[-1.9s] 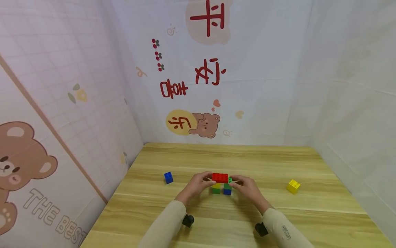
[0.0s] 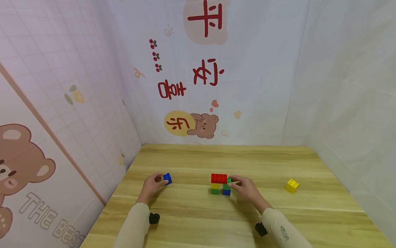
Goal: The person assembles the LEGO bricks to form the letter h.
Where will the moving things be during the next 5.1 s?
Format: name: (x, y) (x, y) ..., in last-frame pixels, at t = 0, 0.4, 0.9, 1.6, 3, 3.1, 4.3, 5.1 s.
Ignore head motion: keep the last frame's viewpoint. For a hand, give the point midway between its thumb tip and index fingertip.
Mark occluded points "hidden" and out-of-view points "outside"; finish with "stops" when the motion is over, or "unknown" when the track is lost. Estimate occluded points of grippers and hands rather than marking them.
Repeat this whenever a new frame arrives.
blue square LEGO brick: (167, 178) (166, 179) (169, 175) (181, 168) (207, 166) (208, 167) (215, 173) (216, 173)
left hand: (163, 179) (163, 180) (166, 175) (179, 166) (206, 165) (207, 166) (214, 172) (216, 172)

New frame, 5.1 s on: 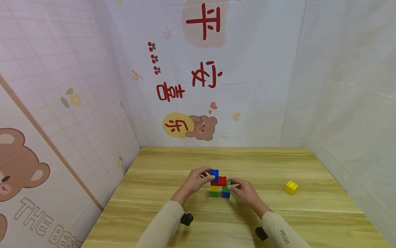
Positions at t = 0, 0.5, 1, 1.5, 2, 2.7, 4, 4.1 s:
yellow square LEGO brick: (291, 187) (291, 187) (291, 187) (291, 187) (291, 187) (291, 189) (236, 167) (232, 167)
right hand: (228, 185) (228, 185) (232, 182) (251, 175) (292, 173) (297, 189) (240, 166) (235, 167)

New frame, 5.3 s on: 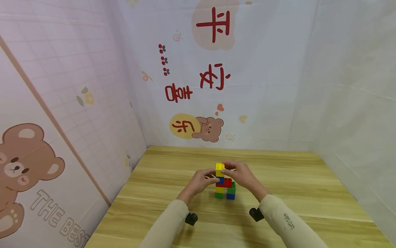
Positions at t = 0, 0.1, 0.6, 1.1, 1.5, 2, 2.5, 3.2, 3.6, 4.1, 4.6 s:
left hand: (220, 177) (220, 177) (220, 178) (220, 178) (220, 179) (219, 182) (219, 184) (218, 186) (219, 184) (220, 182) (218, 181)
right hand: (221, 169) (221, 169) (221, 171) (222, 171) (233, 178) (234, 187) stops

